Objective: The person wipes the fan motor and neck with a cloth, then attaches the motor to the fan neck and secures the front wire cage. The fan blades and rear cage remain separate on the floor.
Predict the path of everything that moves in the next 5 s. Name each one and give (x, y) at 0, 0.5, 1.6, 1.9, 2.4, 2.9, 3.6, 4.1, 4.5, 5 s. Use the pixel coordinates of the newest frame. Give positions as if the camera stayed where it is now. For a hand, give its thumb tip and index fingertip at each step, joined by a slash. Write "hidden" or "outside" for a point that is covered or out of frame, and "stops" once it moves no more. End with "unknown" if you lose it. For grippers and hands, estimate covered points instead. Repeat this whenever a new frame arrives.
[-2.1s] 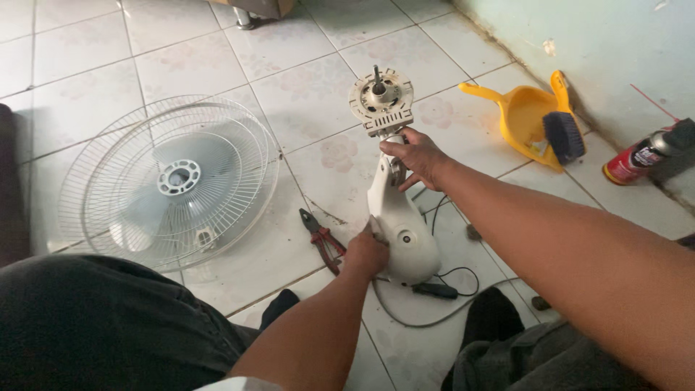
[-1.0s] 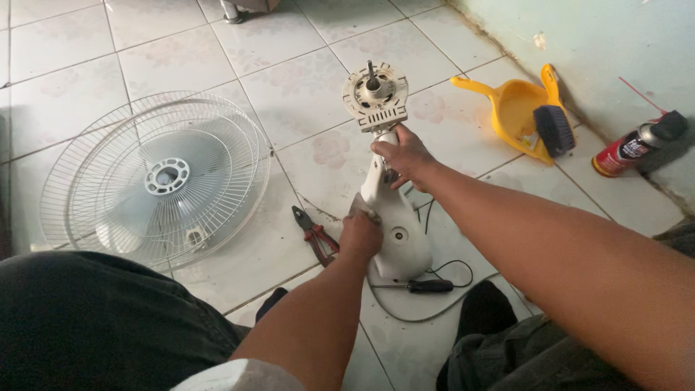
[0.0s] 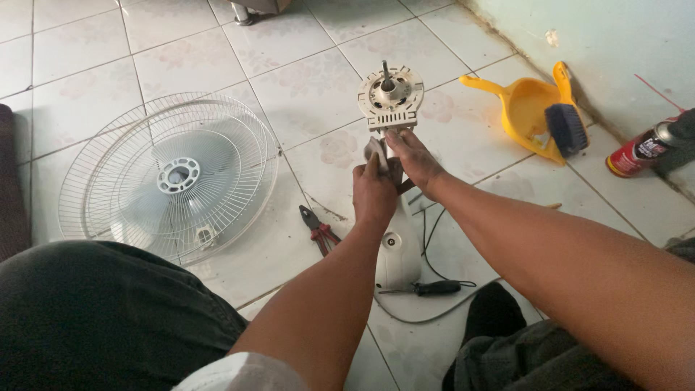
dirty grey cloth: (374, 153) (363, 194) (365, 177) (363, 185) (368, 166) (361, 171) (368, 181) (372, 169) (367, 185) (368, 168)
left hand: (386, 170)/(376, 154) (376, 212)/(369, 204) (368, 188)/(367, 187) (368, 195)/(359, 191) (369, 177)/(369, 175) (360, 183)/(358, 181) (371, 195)/(365, 192) (370, 176)/(368, 169) (365, 196)/(362, 193) (373, 186)/(367, 177)
right hand: (388, 132)/(383, 137) (372, 146)/(379, 140) (375, 162)/(371, 139) (371, 166)/(374, 136) (374, 167)/(376, 135) stops

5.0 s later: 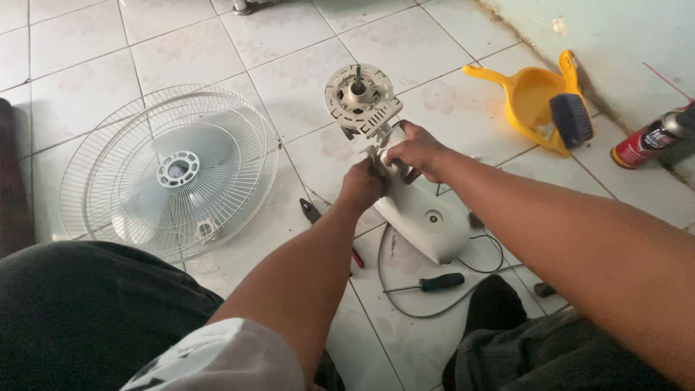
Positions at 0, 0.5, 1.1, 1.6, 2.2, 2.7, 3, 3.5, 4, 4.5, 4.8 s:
dirty grey cloth: (376, 163) (375, 183) (374, 148) (380, 202) (389, 196) (412, 202) (403, 204) (403, 204) (400, 222) (409, 192) (407, 189)
left hand: (381, 181)/(375, 171) (374, 193)/(373, 187) (387, 167)/(381, 157) (385, 219)/(384, 216) (394, 215)/(388, 204) (415, 198)/(394, 183) (388, 118)/(387, 119) (419, 111)/(411, 115) (406, 116)/(383, 114) (404, 121)/(384, 117) (415, 126)/(378, 117)
right hand: (386, 159)/(389, 130) (386, 157)/(385, 130) (383, 137)/(400, 125) (383, 138)/(402, 123) (385, 139)/(402, 124) (389, 135)/(405, 127) (389, 142)/(406, 126) (380, 172)/(422, 132) (401, 228)/(399, 214) (396, 202)/(407, 186) (398, 200)/(406, 191)

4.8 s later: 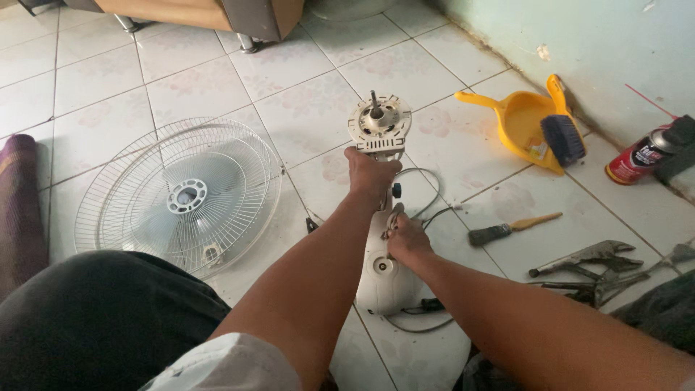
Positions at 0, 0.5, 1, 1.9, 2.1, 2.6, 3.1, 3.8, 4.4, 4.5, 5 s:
white fan motor and neck assembly: (383, 204) (382, 186) (377, 185) (394, 177) (396, 175) (395, 179) (393, 180) (400, 177) (399, 169) (399, 168) (389, 169)
dirty grey cloth: (393, 223) (422, 227) (435, 256) (452, 189) (466, 179) (452, 129) (437, 157) (420, 192) (421, 172) stops
left hand: (401, 161)/(365, 154) (379, 140)/(348, 138) (361, 146)/(332, 142) (364, 154)/(354, 139) (376, 155)/(360, 147) (376, 164)/(373, 150) (378, 170)/(362, 138) (381, 169)/(369, 142) (381, 165)/(379, 159) (379, 160)/(378, 157) (363, 161)/(360, 150)
right hand: (391, 232)/(399, 222) (416, 217)/(419, 221) (417, 234)/(426, 238) (438, 182)/(450, 158) (447, 177)/(465, 148) (444, 127)/(459, 102) (433, 155)/(439, 144) (407, 201)/(410, 162) (412, 189)/(411, 145) (413, 189)/(412, 146) (420, 182)/(420, 142)

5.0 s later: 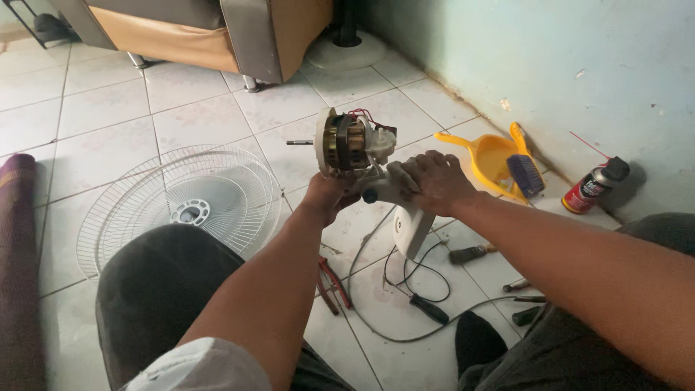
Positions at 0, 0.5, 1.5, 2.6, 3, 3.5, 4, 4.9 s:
dirty grey cloth: (402, 177) (384, 176) (403, 180) (386, 136) (381, 137) (371, 129) (362, 134) (375, 128)
left hand: (355, 178)/(353, 169) (350, 177)/(348, 168) (353, 176)/(351, 169) (359, 173)/(358, 168) (360, 172)/(360, 166) stops
right hand: (403, 196)/(402, 163) (391, 185)/(388, 158) (411, 192)/(405, 175) (383, 157)/(391, 133) (390, 169)/(382, 139) (376, 159)/(363, 129) (377, 166)/(364, 125) (384, 160)/(377, 130)

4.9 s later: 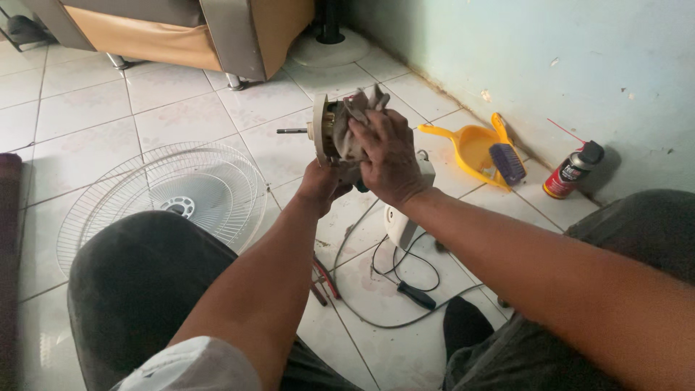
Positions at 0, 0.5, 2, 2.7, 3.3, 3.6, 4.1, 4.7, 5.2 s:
white fan motor and neck assembly: (361, 174) (362, 170) (342, 172) (347, 164) (347, 163) (349, 164) (345, 166) (350, 164) (352, 163)
dirty grey cloth: (356, 122) (399, 171) (367, 269) stops
white wire fan cage with perforated hub: (177, 209) (177, 209) (177, 209) (177, 209) (177, 209) (177, 209) (173, 211) (263, 121) (335, 146)
left hand: (345, 162)/(347, 156) (336, 154)/(340, 150) (352, 199)/(337, 182) (348, 192)/(340, 192) (315, 205)/(314, 210) (249, 217)/(260, 232) (222, 242)/(234, 243) (287, 209)/(288, 208) (283, 230)/(289, 229)
right hand: (364, 152)/(357, 122) (396, 173)/(402, 171) (390, 197)/(381, 195) (381, 206)/(369, 207) (377, 212)/(368, 214) (368, 221)/(360, 221) (360, 221)/(355, 225) (374, 204)/(377, 210) (458, 160)/(415, 175)

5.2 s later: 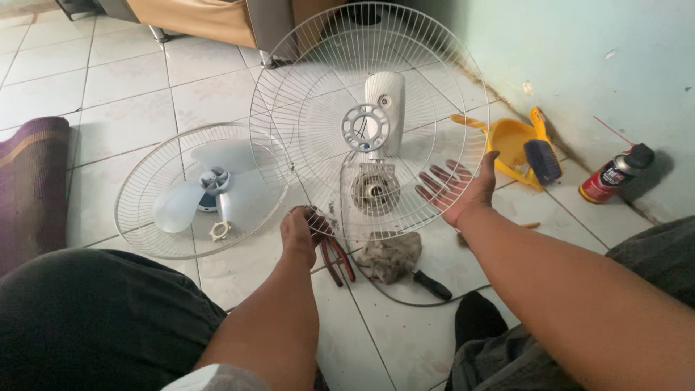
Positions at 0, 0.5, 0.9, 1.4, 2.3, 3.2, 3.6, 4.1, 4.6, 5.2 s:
white fan motor and neck assembly: (380, 147) (380, 147) (380, 147) (380, 147) (380, 143) (361, 141) (361, 139) (363, 141) (366, 146) (370, 145)
white wire fan cage with perforated hub: (366, 127) (382, 180) (379, 188) (376, 192) (376, 190) (376, 171) (375, 167) (373, 165) (370, 163) (364, 161)
left hand: (307, 209)/(312, 209) (311, 246)/(316, 242) (309, 250)/(314, 247) (309, 251)/(314, 250) (305, 243)/(308, 244) (294, 185)/(250, 175) (370, 155)/(367, 153) (380, 194)/(356, 167) (352, 165)/(326, 142) (284, 129)/(252, 109)
right hand: (497, 151)/(447, 164) (479, 200)/(470, 219) (449, 194)/(479, 179) (390, 219)/(392, 200) (374, 190)/(376, 191) (375, 158)/(381, 165) (368, 146)/(378, 158) (365, 149)/(373, 155) (362, 141)/(370, 149) (358, 139)/(366, 148)

